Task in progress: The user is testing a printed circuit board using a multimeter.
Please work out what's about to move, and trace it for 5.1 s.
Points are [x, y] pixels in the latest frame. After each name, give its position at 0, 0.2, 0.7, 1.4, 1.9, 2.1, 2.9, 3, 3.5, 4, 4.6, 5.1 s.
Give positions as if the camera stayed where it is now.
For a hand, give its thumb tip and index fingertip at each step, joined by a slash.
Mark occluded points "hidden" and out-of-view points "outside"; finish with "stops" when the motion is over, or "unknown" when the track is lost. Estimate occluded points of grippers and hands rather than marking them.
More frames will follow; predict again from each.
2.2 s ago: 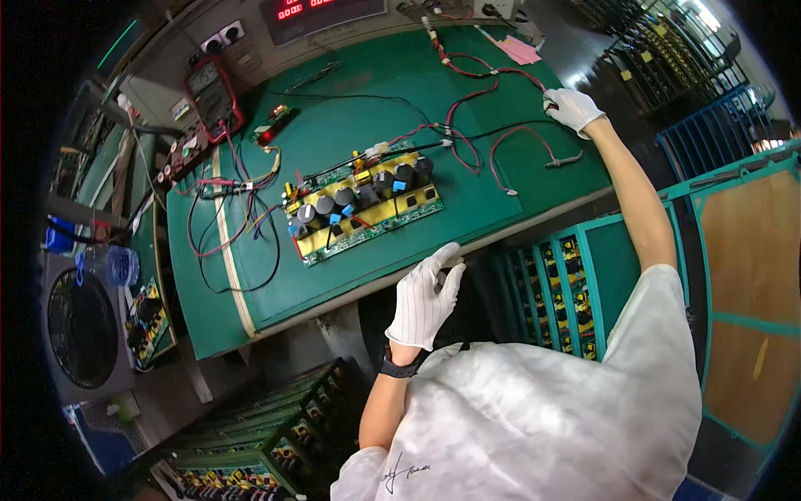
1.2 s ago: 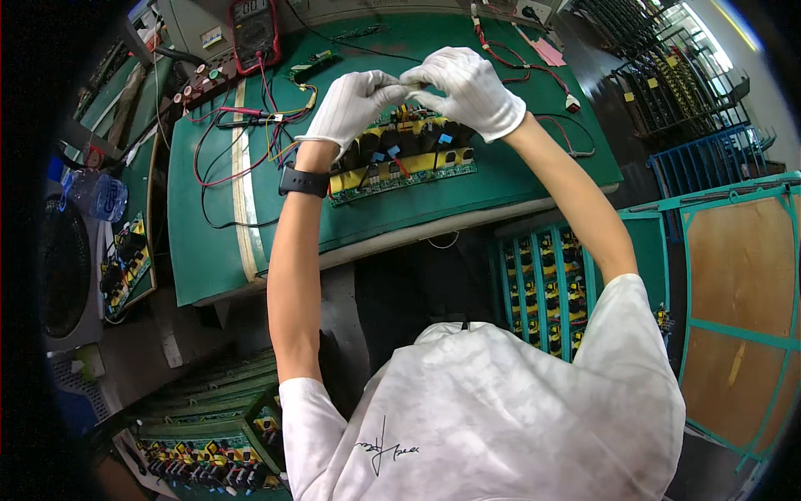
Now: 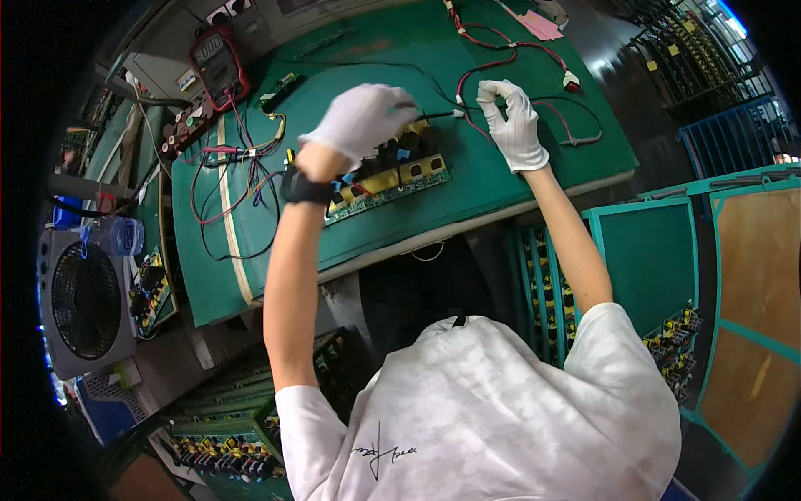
red and black power cable with white connector: [466, 95] [469, 91] [465, 93] [452, 99] [450, 102] [449, 101] [448, 101] stops
left hand: [408, 116]/[404, 102] [437, 118]/[435, 101] [425, 106]/[428, 105] [427, 116]/[427, 109] [427, 121]/[424, 120] [428, 121]/[425, 119] [431, 129]/[425, 123] [433, 129]/[425, 124] [430, 123]/[426, 116] [431, 125]/[425, 118] [434, 126]/[429, 117] [437, 128]/[431, 119]
right hand: [482, 98]/[489, 87] [483, 97]/[491, 84] [461, 111]/[462, 91] [449, 115]/[451, 95] [453, 120]/[451, 100] [450, 118]/[448, 100] [455, 122]/[449, 103] stops

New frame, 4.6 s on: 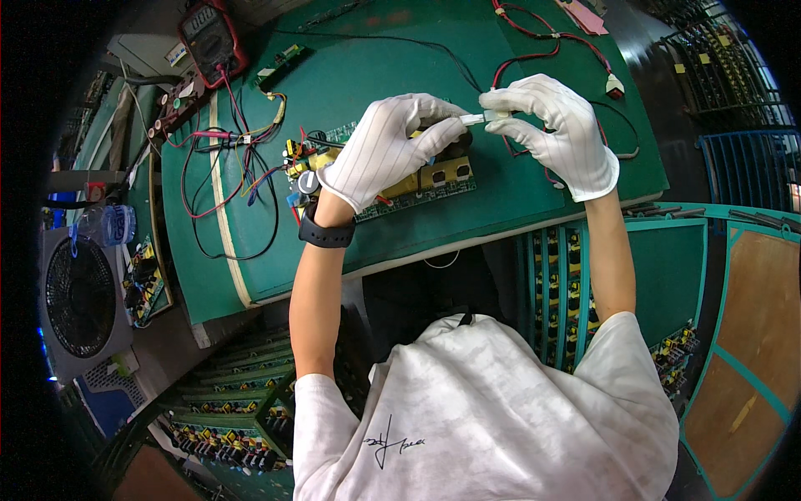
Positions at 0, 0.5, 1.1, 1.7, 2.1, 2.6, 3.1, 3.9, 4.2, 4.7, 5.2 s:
large green and yellow circuit board: [394, 183] [394, 183] [394, 183] [394, 183] [394, 183] [394, 183] [383, 163] [385, 163] [385, 164] [383, 166] [389, 171]
red and black power cable with white connector: [492, 116] [491, 118] [493, 113] [510, 127] [497, 78] stops
multicolored wire harness: [270, 130] [270, 130] [270, 130] [270, 130] [270, 130] [270, 129] [278, 91] [285, 96] [287, 98] [289, 105] [261, 141]
left hand: [466, 131]/[459, 114] [471, 133]/[462, 118] [452, 132]/[459, 99] [278, 175]/[275, 163] [277, 173]/[277, 159] [247, 141]/[244, 128] [291, 87]/[289, 75] [291, 93]/[297, 86] [293, 96]/[299, 89] [298, 103]/[301, 91] [341, 135]/[347, 116]

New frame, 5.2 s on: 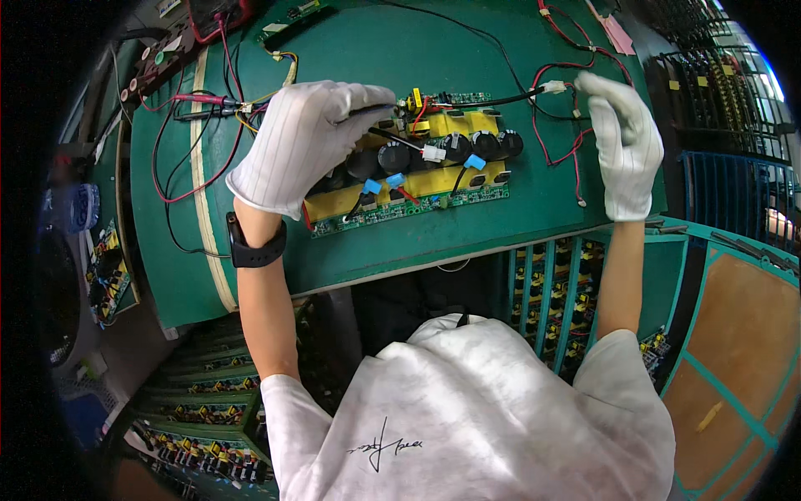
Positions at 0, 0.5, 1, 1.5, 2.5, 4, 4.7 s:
multicolored wire harness: [260, 108] [267, 100] [265, 101] [266, 103] [278, 97] [263, 105] [263, 105]
gray test probe with black cable: [635, 176] [635, 176] [635, 176] [635, 176] [635, 176] [623, 168] [641, 196]
red test lead with clip: [578, 144] [578, 144] [578, 144] [578, 144] [578, 144] [601, 119] [588, 145]
left hand: [370, 113]/[380, 91] [379, 119]/[391, 101] [381, 120]/[388, 108] [374, 115]/[390, 104] [382, 115]/[388, 111] [590, 189]/[570, 180] [554, 241]/[556, 234]
right hand: [591, 98]/[586, 80] [588, 152]/[587, 142] [579, 155]/[578, 145] [572, 161]/[572, 151] [586, 179]/[588, 170] [626, 148]/[620, 177] [637, 178]/[617, 181]

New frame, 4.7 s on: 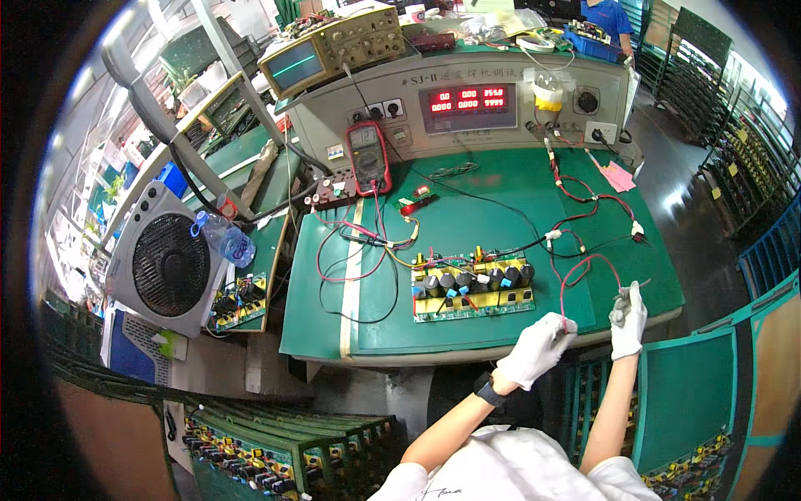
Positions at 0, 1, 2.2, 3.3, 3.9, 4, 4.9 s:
gray test probe with black cable: [632, 289] [554, 322] [548, 320] [549, 318] [556, 280] [562, 255] [534, 227]
red test lead with clip: [578, 264] [503, 267] [507, 270] [511, 271] [499, 248] [500, 240] [491, 246]
left hand: [569, 337]/[568, 330] [489, 329]/[501, 318] [489, 330]/[494, 323] [495, 327]/[500, 316] [489, 322]/[495, 315] [492, 322]/[498, 315] [487, 327]/[494, 320]
right hand: [638, 282]/[625, 291] [532, 317]/[537, 312] [532, 315]/[535, 312] [540, 311]/[540, 311] [544, 280]/[548, 273] [552, 257]/[557, 250] [524, 236]/[528, 230]

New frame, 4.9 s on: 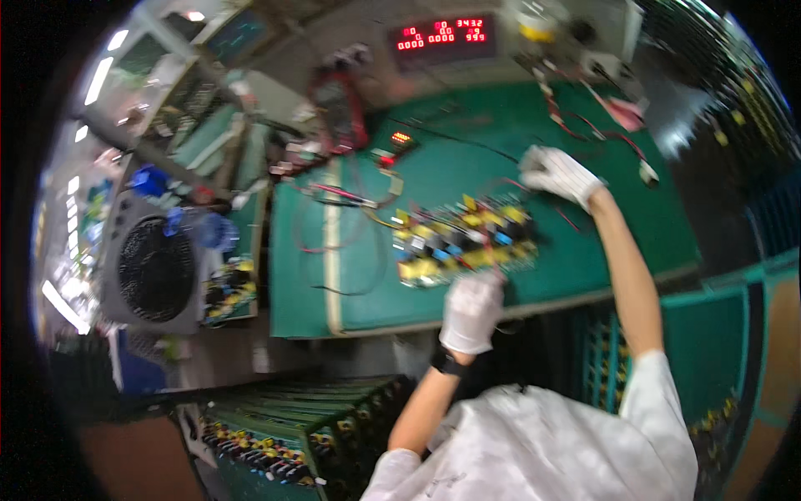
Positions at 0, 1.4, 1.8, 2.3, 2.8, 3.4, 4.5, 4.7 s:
gray test probe with black cable: [536, 169] [542, 168] [542, 169] [525, 163] [518, 171] [529, 168] [650, 233] [650, 233]
red test lead with clip: [488, 194] [486, 195] [487, 196] [479, 187] [476, 195] [488, 203] [587, 225] [587, 225]
left hand: [490, 286]/[496, 279] [500, 284]/[501, 275] [503, 282]/[504, 272] [493, 279]/[496, 273] [494, 283]/[496, 274] [504, 280]/[508, 273] [564, 275]/[557, 248] [560, 280]/[558, 261]
right hand: [525, 181]/[529, 172] [534, 180]/[548, 180] [533, 181]/[544, 180] [511, 173]/[521, 173] [506, 182]/[513, 177] [517, 181]/[523, 178] [654, 181]/[661, 169] [649, 181]/[645, 171]

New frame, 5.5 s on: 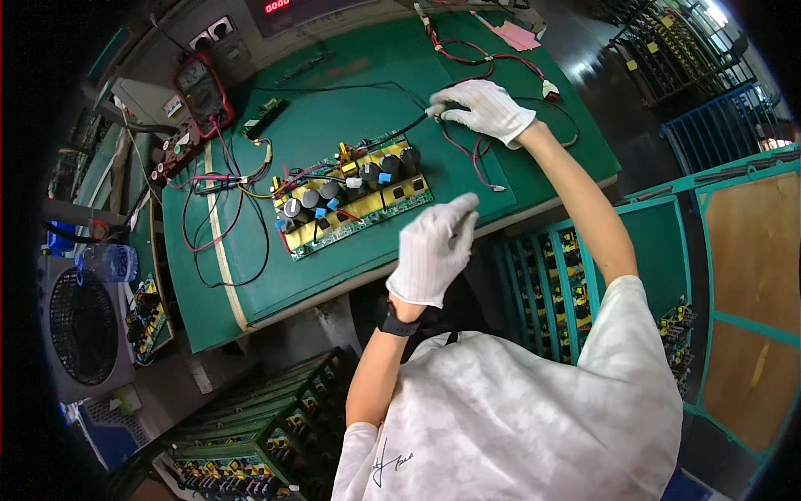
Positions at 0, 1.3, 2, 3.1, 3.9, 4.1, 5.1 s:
large green and yellow circuit board: [352, 194] [352, 194] [351, 191] [350, 192] [349, 194] [351, 219] outside
multicolored wire harness: [254, 178] [254, 178] [251, 180] [261, 159] stops
left hand: [468, 215]/[471, 200] [344, 152]/[349, 131] [324, 163]/[322, 164] [261, 275]/[284, 265] [356, 232]/[352, 232] [370, 250]/[359, 241] outside
right hand: [446, 115]/[438, 96] [557, 106]/[555, 80] [401, 165]/[390, 150] [398, 174]/[382, 144] [402, 173]/[392, 150] [411, 193]/[391, 174] [321, 476]/[264, 481]

